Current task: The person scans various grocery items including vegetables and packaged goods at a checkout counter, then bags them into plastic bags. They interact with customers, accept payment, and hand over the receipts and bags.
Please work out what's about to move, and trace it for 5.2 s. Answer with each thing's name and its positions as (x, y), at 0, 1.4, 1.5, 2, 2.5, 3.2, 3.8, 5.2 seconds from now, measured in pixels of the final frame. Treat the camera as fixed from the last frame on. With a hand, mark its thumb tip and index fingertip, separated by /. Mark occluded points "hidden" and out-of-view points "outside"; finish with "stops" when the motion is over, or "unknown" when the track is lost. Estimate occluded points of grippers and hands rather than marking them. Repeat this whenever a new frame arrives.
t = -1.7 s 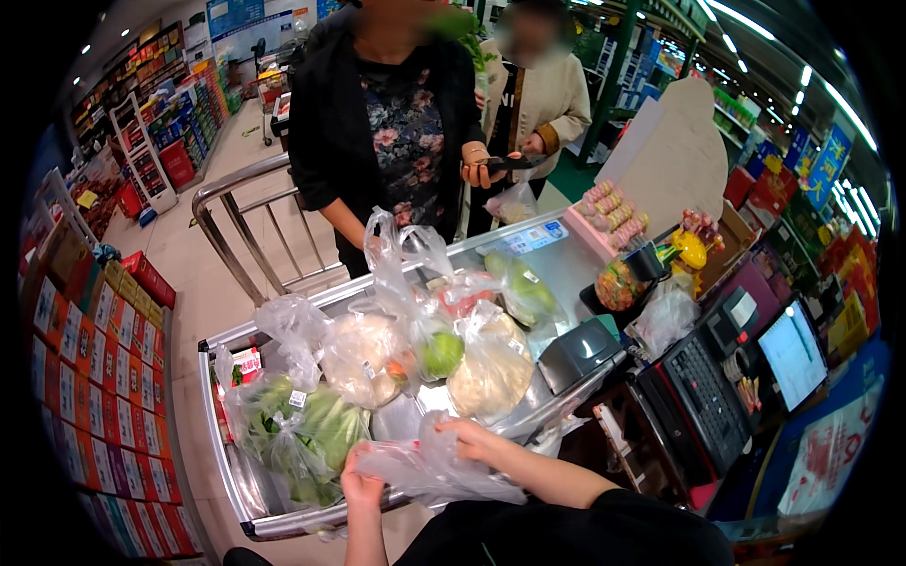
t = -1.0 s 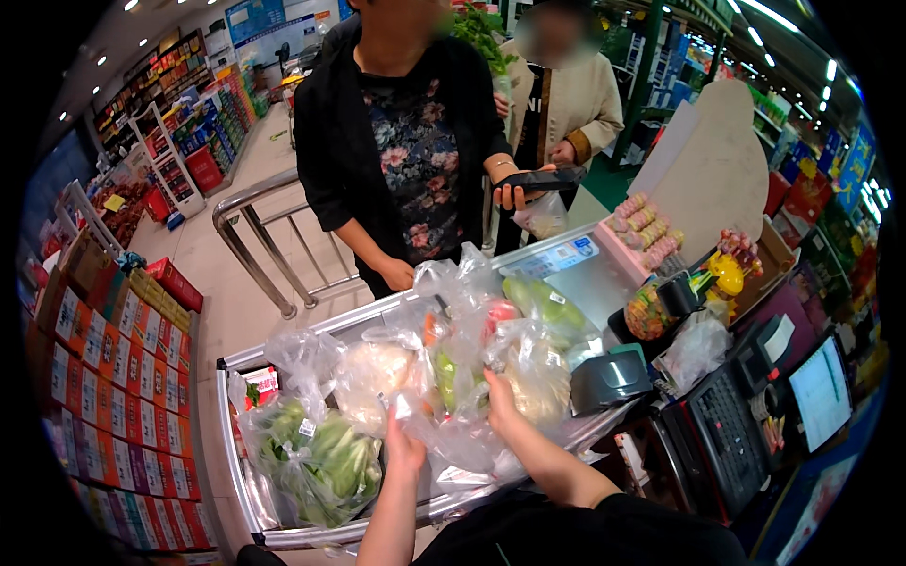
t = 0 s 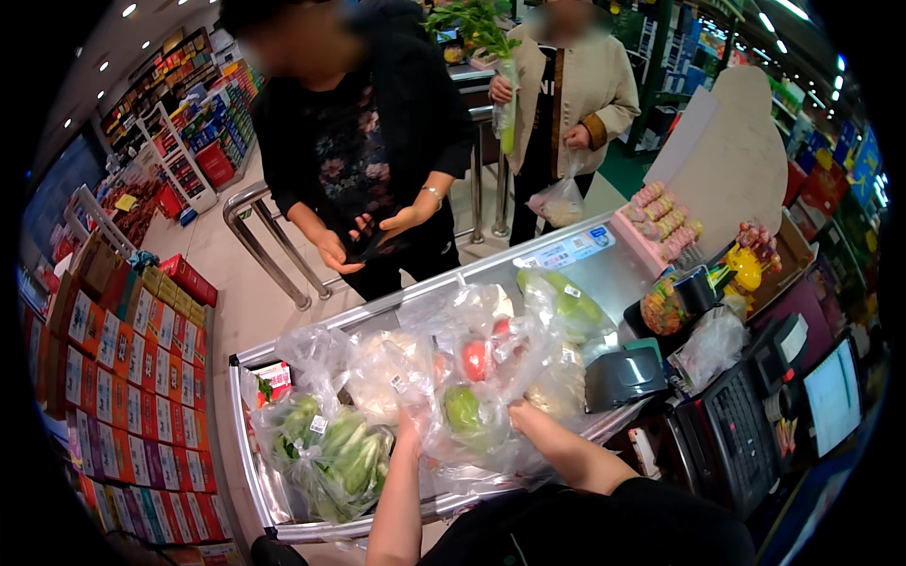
clear shopping bag with red print: (467, 424) (463, 439) (456, 441) (466, 464) (416, 517) (394, 474) (398, 474) (355, 484)
bagged round green vegetable: (464, 410) (491, 433) stops
bag of tomatoes: (481, 354) (481, 354) (481, 354) (468, 385) (448, 466) (363, 493) (322, 444) (407, 463)
left hand: (421, 400)/(426, 400) (305, 465)/(296, 452) (320, 472)/(305, 454) (349, 504)/(327, 433) (350, 419)/(359, 384) (332, 456)/(324, 421) (303, 490)/(280, 442) outside/(229, 501)
right hand: (472, 406)/(466, 400) (577, 407)/(562, 402) (575, 385)/(563, 381) (469, 363)/(475, 350) (480, 528)/(466, 524) (497, 437)/(470, 451) (413, 329)/(434, 361) (413, 471)/(392, 457)

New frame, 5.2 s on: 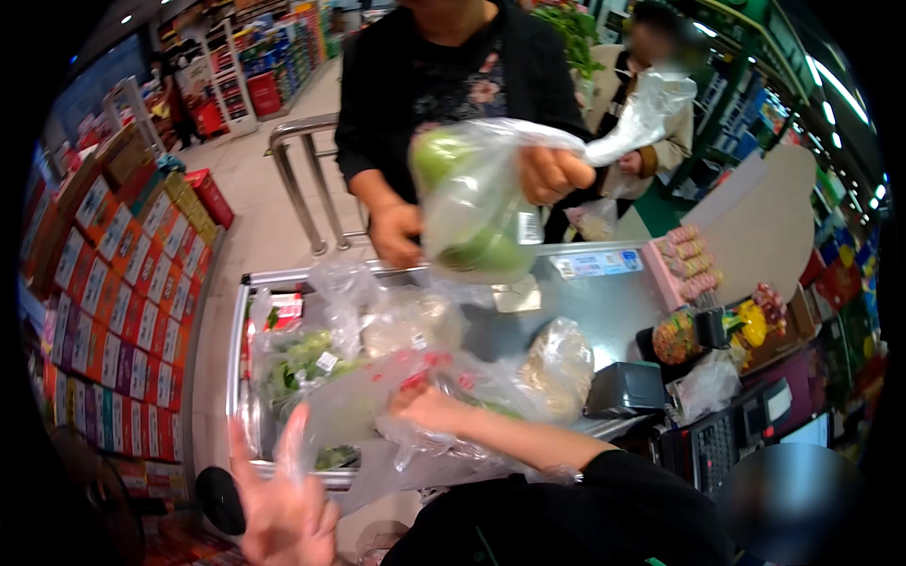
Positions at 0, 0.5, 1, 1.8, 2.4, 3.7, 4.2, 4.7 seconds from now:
clear shopping bag with red print: (396, 417) (450, 413) (420, 416) (418, 414) (442, 421) (459, 444) (426, 383) (435, 377)
bag of tomatoes: (418, 417) (458, 399) hidden hidden hidden hidden hidden hidden
large bag of pale noodles: (558, 371) (551, 370) (629, 350) (409, 439) (438, 469) hidden hidden hidden
bag of round flatbread: (411, 325) (411, 325) (411, 325) (411, 325) (411, 325) (498, 300) (410, 385) (410, 385)
bag of dark leafy greens: (326, 432) (326, 432) (326, 432) (326, 432) (326, 432) (326, 432) (333, 410) (307, 408)
left hand: (255, 522)/(234, 414) (293, 451)/(263, 359) (273, 463)/(274, 371) (259, 467)/(270, 372) (381, 409)/(379, 383) (440, 335)/(427, 305) (320, 360)/(305, 342) (272, 370)/(274, 359)
right hand: (409, 432)/(391, 413) (556, 359)/(569, 347) (748, 342)/(719, 374) (426, 464)/(399, 424) (523, 543)/(519, 531) (392, 543)/(417, 532) (444, 471)/(451, 458) (406, 502)/(401, 491)

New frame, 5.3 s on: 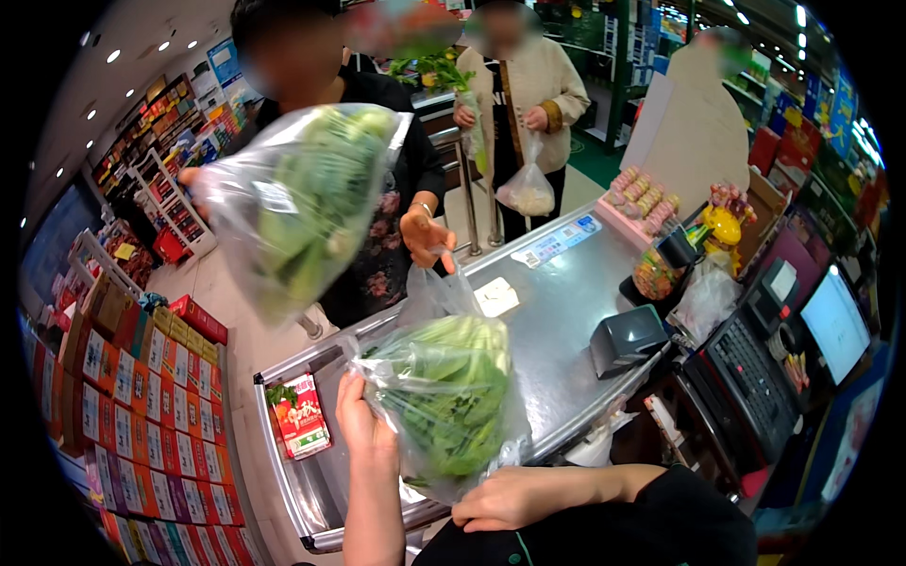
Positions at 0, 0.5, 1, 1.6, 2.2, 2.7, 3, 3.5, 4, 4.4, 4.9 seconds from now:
clear shopping bag with red print: (460, 396) (470, 418) (460, 391) (421, 328) stops
bag of dark leafy greens: (442, 396) (472, 371) (463, 363) hidden hidden hidden hidden hidden hidden hidden hidden
left hand: (354, 372)/(357, 358) (453, 252)/(464, 248) (467, 480)/(466, 449) (335, 455)/(322, 443) (579, 385)/(582, 380) (572, 360)/(576, 360) (577, 375)/(580, 372) (578, 379)/(581, 375) (563, 388)/(564, 386) (566, 366)/(568, 363) (539, 277)/(535, 244)
right hand: (471, 527)/(469, 514) (471, 550)/(455, 553) (501, 473)/(487, 450) outside (789, 410)/(775, 404) (785, 362)/(790, 358) (821, 264)/(815, 303) (805, 261)/(822, 334) (740, 265)/(748, 308) (604, 265)/(588, 277) (627, 292)/(629, 301)

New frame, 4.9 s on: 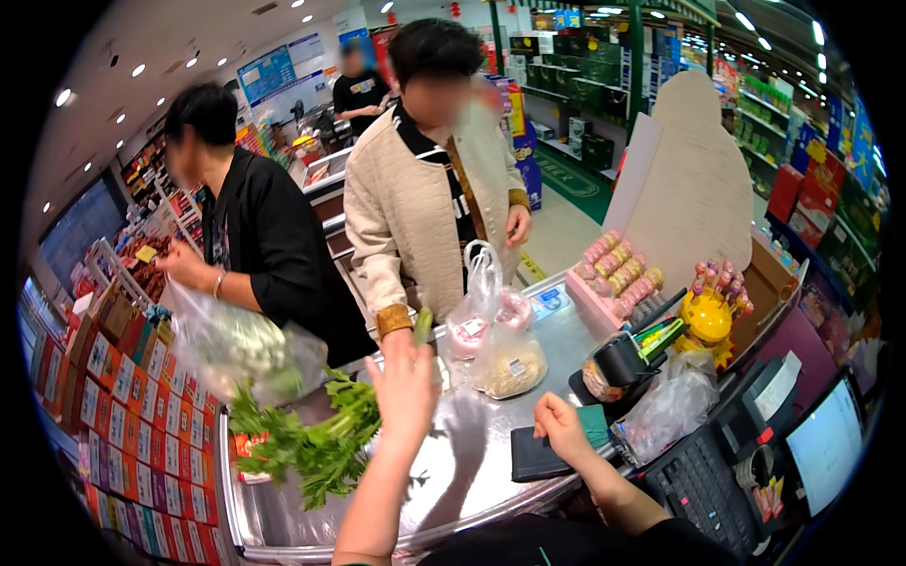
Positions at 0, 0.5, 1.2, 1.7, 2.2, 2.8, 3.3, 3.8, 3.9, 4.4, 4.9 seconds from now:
bunch of celery: (347, 417) (418, 449) (379, 509) (372, 519) (356, 471) stops
black barcode scanner: (541, 454) (533, 454) (376, 412) (372, 428) (476, 445) (552, 438) (504, 412) (503, 349) (494, 322) (475, 308) (512, 416)
small bag of pale noodles: (510, 368) (510, 368) (510, 368) (510, 368) (510, 368) (514, 379) (448, 446) (404, 442) stops
left hand: (432, 382)/(424, 350) (429, 468)/(414, 453) (378, 521)/(384, 506) (382, 522)/(386, 511) (352, 481)/(326, 442) (500, 368)/(502, 369) (414, 423)/(431, 419) (373, 447)/(384, 444) (372, 464)/(377, 462) (387, 515)/(390, 515) (412, 497)/(414, 495)
right hand: (534, 408)/(536, 418) (544, 477)/(514, 435) (394, 439)/(366, 401) (381, 451)/(354, 455) (484, 474)/(479, 433) (548, 453)/(586, 418) (498, 424)/(523, 390) (489, 372)/(510, 333) (484, 345)/(501, 306) (455, 321)/(440, 304) (506, 437)/(494, 396)

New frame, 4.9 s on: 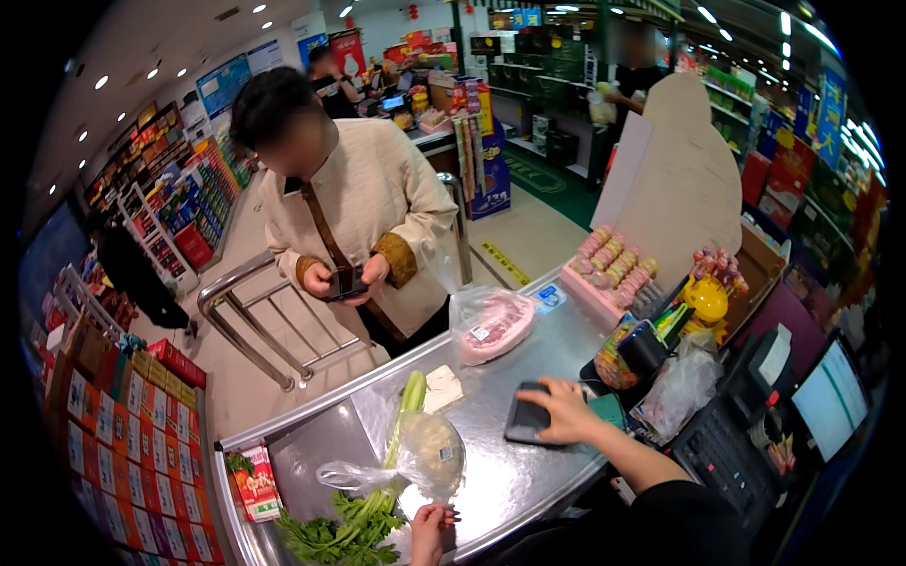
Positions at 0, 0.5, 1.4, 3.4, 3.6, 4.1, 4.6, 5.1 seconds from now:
black barcode scanner: (538, 415) (533, 454) (551, 451) stops
clear shopping bag with red print: hidden hidden hidden (650, 410) (514, 425) (382, 463) (403, 486) (449, 491)
left hand: (440, 510)/(442, 508) (490, 507)/(491, 513) (539, 514)/(533, 517) (553, 470)/(559, 457) (485, 466)/(501, 459) (353, 499)/(358, 485) (347, 520)/(351, 507) (459, 535)/(440, 517)
right hand: (538, 435)/(522, 397) (537, 480)/(534, 451) (700, 563)/(716, 551) (614, 457)/(619, 448) (484, 496)/(484, 489) (482, 439)/(483, 436) (454, 464)/(451, 471) (488, 502)/(499, 498)

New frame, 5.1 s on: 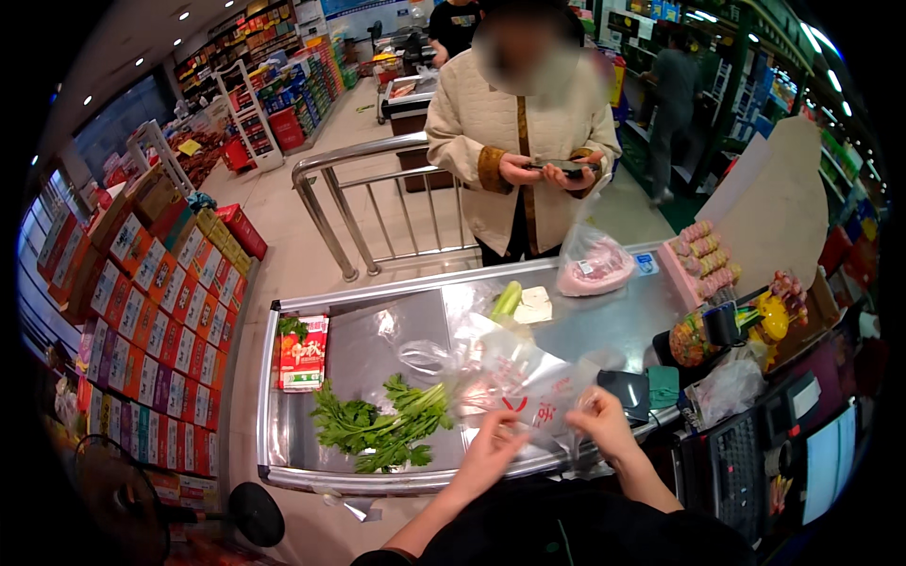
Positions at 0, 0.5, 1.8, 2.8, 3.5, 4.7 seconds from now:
clear shopping bag with red print: (535, 393) (564, 375) (550, 351) (510, 276) (493, 288) (509, 274)
red promotional flyer: (300, 352) (300, 352) (300, 352) (312, 350) (321, 352) (484, 348)
left hand: (527, 442)/(514, 419) (499, 398)/(496, 402) (568, 418)/(569, 389) (343, 380)/(323, 369) (347, 366)/(342, 348) (461, 346)/(472, 322)
right hand: (567, 414)/(578, 414) (604, 401)/(627, 414) (564, 363)/(567, 335) (600, 252)/(572, 253) (566, 278)/(554, 280) (536, 300)/(520, 297)

